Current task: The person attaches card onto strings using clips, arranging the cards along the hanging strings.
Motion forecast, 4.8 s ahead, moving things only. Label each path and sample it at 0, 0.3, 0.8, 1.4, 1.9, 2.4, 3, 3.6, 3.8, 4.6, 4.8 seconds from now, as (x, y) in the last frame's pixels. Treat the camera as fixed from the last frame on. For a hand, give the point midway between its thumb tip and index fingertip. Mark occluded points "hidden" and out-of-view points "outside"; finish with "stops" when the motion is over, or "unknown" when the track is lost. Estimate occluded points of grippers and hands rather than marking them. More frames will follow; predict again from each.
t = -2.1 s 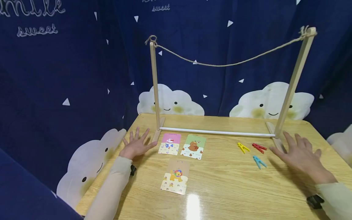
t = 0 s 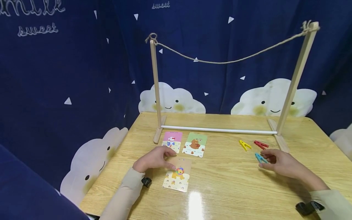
tan lion card: (178, 174) (178, 174) (178, 175) (178, 174) (178, 170) (177, 165) (177, 153) (175, 140) (175, 136) (175, 117) (175, 113)
blue clothespin: (261, 159) (261, 159) (260, 159) (260, 158) (259, 156) (258, 152) (256, 145) (251, 133) (250, 128) (240, 107) (237, 104)
left hand: (177, 161) (177, 163) (176, 163) (176, 162) (175, 159) (174, 153) (172, 144) (170, 132) (171, 127) (170, 111) (169, 108)
right hand: (260, 159) (259, 160) (259, 161) (260, 161) (260, 158) (259, 154) (257, 146) (255, 135) (254, 131) (244, 109) (241, 105)

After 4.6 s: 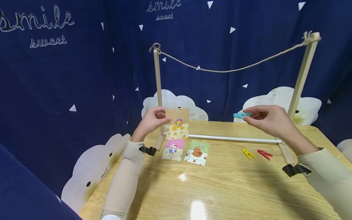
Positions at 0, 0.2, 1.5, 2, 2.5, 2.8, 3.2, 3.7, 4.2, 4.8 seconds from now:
tan lion card: (177, 124) (177, 119) (176, 98) (176, 94) (178, 92) (180, 91) (181, 89) stops
blue clothespin: (241, 115) (239, 112) (221, 81) (216, 74) (210, 67) (205, 61) (202, 59) (197, 61) (194, 63) (194, 66)
left hand: (172, 117) (171, 114) (172, 90) (172, 86) (174, 83) (176, 82) (177, 80) stops
right hand: (246, 117) (243, 113) (226, 81) (222, 72) (216, 63) (213, 57) (209, 54) (204, 56) (200, 58) (200, 60)

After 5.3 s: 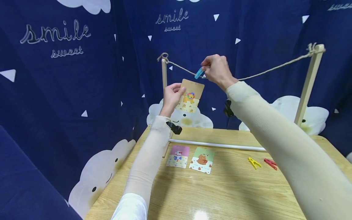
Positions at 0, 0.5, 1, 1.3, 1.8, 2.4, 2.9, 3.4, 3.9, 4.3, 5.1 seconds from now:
left hand: (186, 86) (188, 86) (189, 85) (190, 84) (190, 85) (190, 85) (189, 87) (186, 91) (185, 99) (187, 110) (187, 132)
right hand: (204, 67) (204, 68) (203, 69) (203, 70) (202, 69) (202, 69) (203, 69) (205, 71) (216, 79) (228, 93) (243, 128)

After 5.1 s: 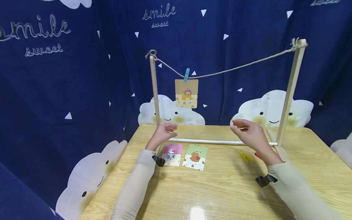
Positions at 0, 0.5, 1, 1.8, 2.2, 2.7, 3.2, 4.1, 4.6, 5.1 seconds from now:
left hand: (179, 130) (178, 139) (175, 144) (174, 147) (174, 148) (175, 149) (175, 150) (175, 149) (175, 146) (174, 143)
right hand: (233, 124) (239, 138) (241, 147) (243, 155) (243, 157) stops

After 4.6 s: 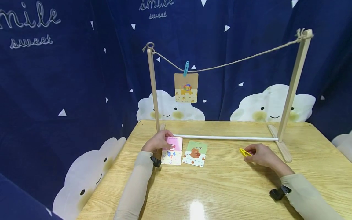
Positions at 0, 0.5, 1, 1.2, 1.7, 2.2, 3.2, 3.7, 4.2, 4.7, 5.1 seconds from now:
pink Hello Kitty card: (172, 151) (173, 149) (175, 148) (175, 148) (175, 145) (175, 141) (176, 137) (176, 136) (177, 134) stops
yellow clothespin: (245, 153) (245, 152) (244, 152) (244, 151) (244, 149) (244, 146) (246, 139) (248, 135) (247, 131) (248, 128) (249, 127)
left hand: (174, 142) (174, 139) (173, 136) (173, 135) (173, 133) (172, 130) (171, 126) (172, 124) stops
right hand: (246, 156) (245, 156) (245, 155) (245, 154) (245, 152) (245, 149) (248, 140) (249, 137) (249, 133) (251, 131) (252, 129)

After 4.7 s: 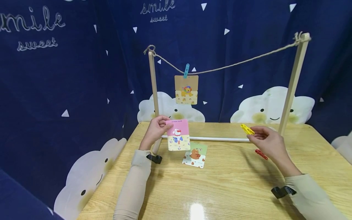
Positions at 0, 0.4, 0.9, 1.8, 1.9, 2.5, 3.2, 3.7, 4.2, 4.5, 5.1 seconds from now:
pink Hello Kitty card: (178, 135) (179, 134) (180, 134) (182, 131) (182, 130) (185, 125) (189, 122) (194, 119) (198, 115) (201, 113) (207, 110)
yellow clothespin: (247, 130) (248, 128) (248, 127) (247, 124) (248, 123) (248, 115) (245, 105) (245, 96) (241, 85) (237, 77) (233, 66)
left hand: (173, 123) (174, 123) (175, 122) (177, 119) (178, 118) (182, 114) (186, 109) (191, 107) (194, 103) (197, 101) (203, 97)
right hand: (250, 132) (251, 130) (252, 130) (251, 126) (251, 125) (251, 118) (249, 107) (250, 97) (247, 86) (244, 77) (239, 63)

